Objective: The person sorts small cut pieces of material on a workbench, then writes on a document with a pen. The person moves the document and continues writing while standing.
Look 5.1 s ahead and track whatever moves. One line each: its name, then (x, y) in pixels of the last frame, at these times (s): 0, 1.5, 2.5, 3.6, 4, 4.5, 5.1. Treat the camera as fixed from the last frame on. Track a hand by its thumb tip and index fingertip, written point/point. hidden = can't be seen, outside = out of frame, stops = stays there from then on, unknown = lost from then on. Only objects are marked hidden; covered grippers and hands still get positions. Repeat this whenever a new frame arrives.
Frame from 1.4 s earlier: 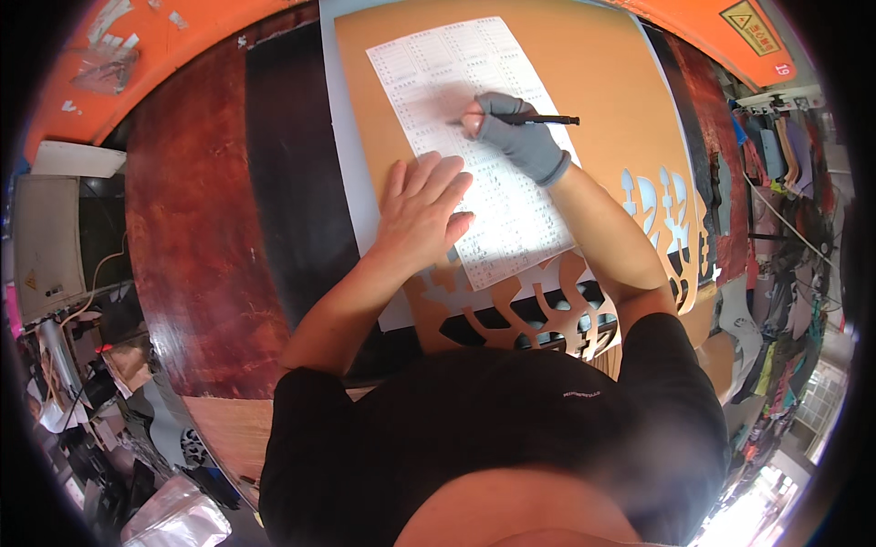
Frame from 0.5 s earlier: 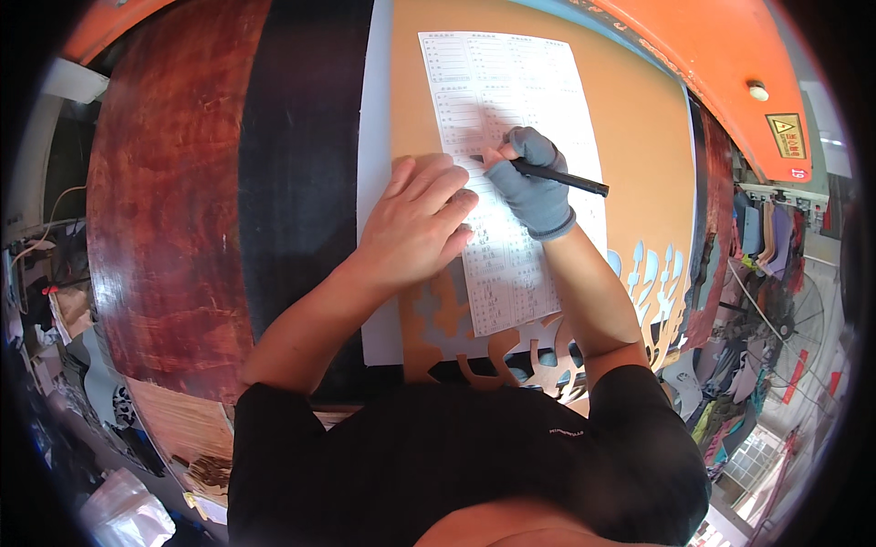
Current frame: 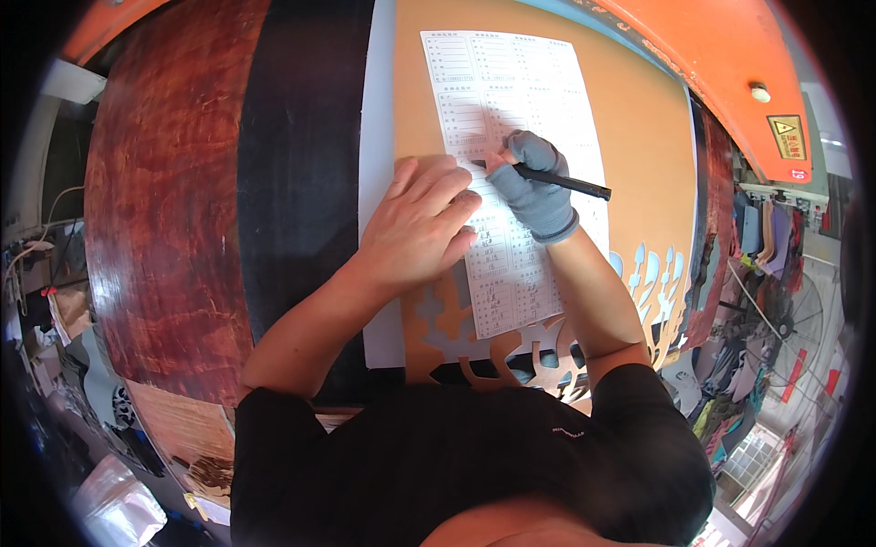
black pen: (542, 176) (563, 158) (537, 169) (538, 178) (540, 182) (542, 173) (545, 185)
right hand: (484, 163)/(509, 167) (515, 139)/(511, 149) (487, 161)/(504, 164) (491, 168)/(491, 162) (489, 170)/(497, 170) (490, 165)/(499, 171) (490, 171)/(508, 173)

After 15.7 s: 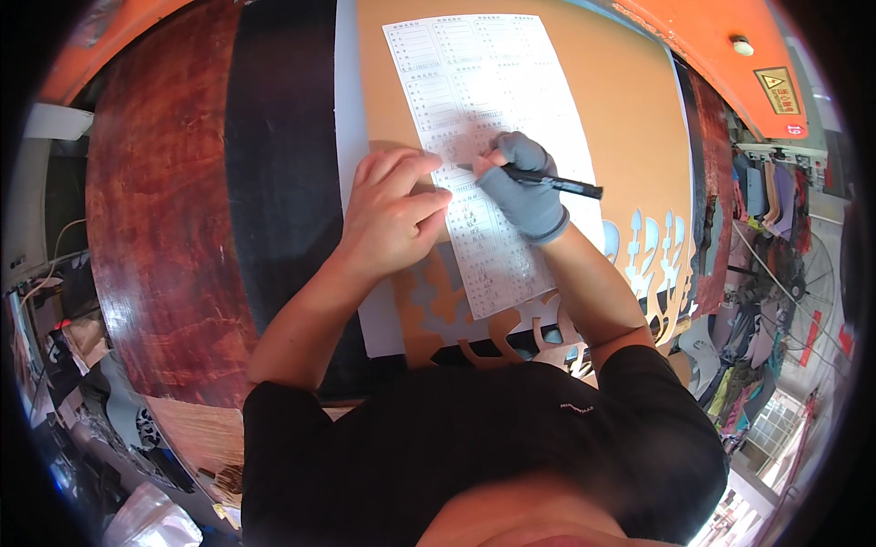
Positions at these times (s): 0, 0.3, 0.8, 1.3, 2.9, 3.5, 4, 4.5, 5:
black pen: (531, 178) (528, 183) (525, 185) (529, 185) (530, 192) (542, 179) (557, 137) stops
right hand: (476, 170)/(494, 170) (472, 179)/(490, 175) (470, 180)/(482, 176) (474, 176)/(491, 178) (474, 186)/(487, 185) (487, 172)/(507, 172) (507, 130)/(525, 131) (501, 140)/(520, 137) (503, 136)/(520, 136)

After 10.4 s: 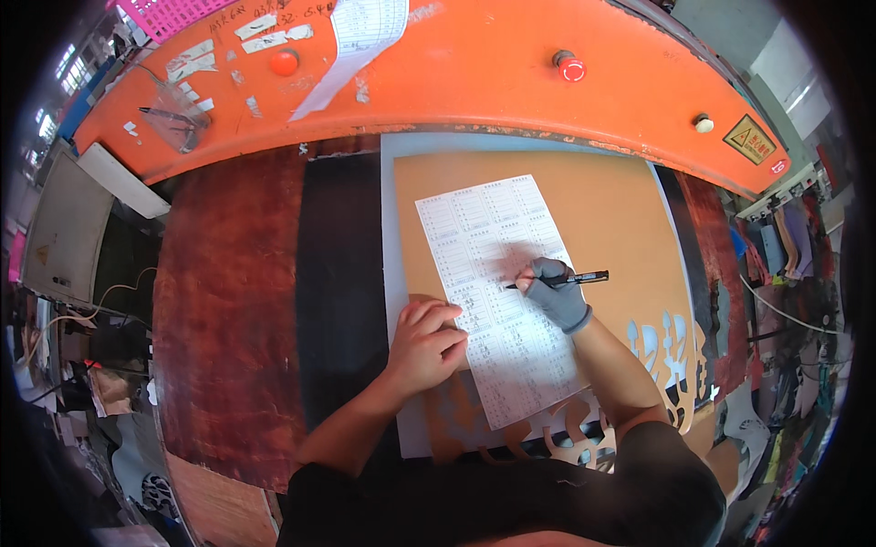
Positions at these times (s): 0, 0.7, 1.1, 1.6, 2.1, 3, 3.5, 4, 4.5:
right hand: (519, 284)/(524, 285) (526, 280)/(542, 281) (520, 294)/(530, 288) (516, 294)/(527, 292) (518, 293)/(533, 295) (516, 292)/(530, 293) (514, 291)/(532, 298) (516, 295)/(516, 290) (517, 294)/(517, 288)

